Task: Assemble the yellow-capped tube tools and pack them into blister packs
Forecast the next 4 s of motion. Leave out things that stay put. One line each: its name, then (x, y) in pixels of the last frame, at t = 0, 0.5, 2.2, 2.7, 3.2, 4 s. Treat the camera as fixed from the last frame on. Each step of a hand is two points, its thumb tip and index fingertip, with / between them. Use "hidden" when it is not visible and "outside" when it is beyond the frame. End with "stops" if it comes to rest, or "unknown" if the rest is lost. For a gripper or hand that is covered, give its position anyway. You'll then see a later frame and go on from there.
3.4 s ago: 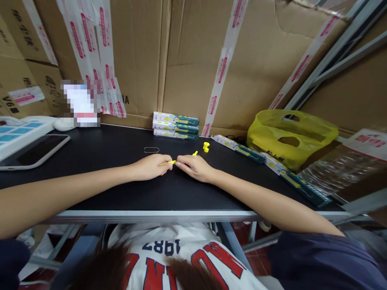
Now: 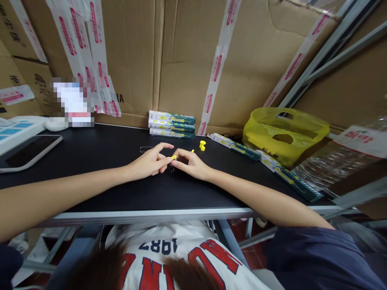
yellow tube tool: (171, 160) (165, 157) (159, 144) (157, 143) (157, 148) (165, 150)
thin metal wire clip: (172, 168) (179, 157) (157, 125) (156, 121) (166, 132) (173, 146)
left hand: (173, 159)/(174, 150) (164, 158)/(165, 158) (163, 139)/(160, 141) (162, 136)/(159, 137) (166, 142)/(164, 145) (168, 153)/(169, 151)
right hand: (171, 163)/(175, 164) (179, 163)/(175, 159) unknown

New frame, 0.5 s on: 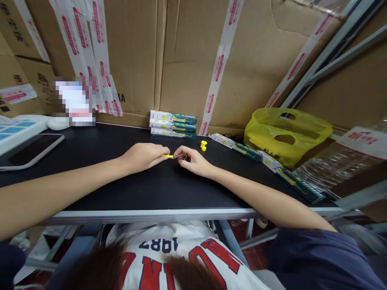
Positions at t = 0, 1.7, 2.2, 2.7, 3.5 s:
yellow tube tool: (166, 156) (160, 144) (158, 142) (159, 148) (166, 149)
thin metal wire clip: (180, 157) (158, 125) (158, 120) (167, 132) (174, 146)
left hand: (165, 158)/(166, 158) (164, 139)/(161, 140) (163, 135)/(160, 137) (168, 142)/(165, 145) (169, 152)/(170, 150)

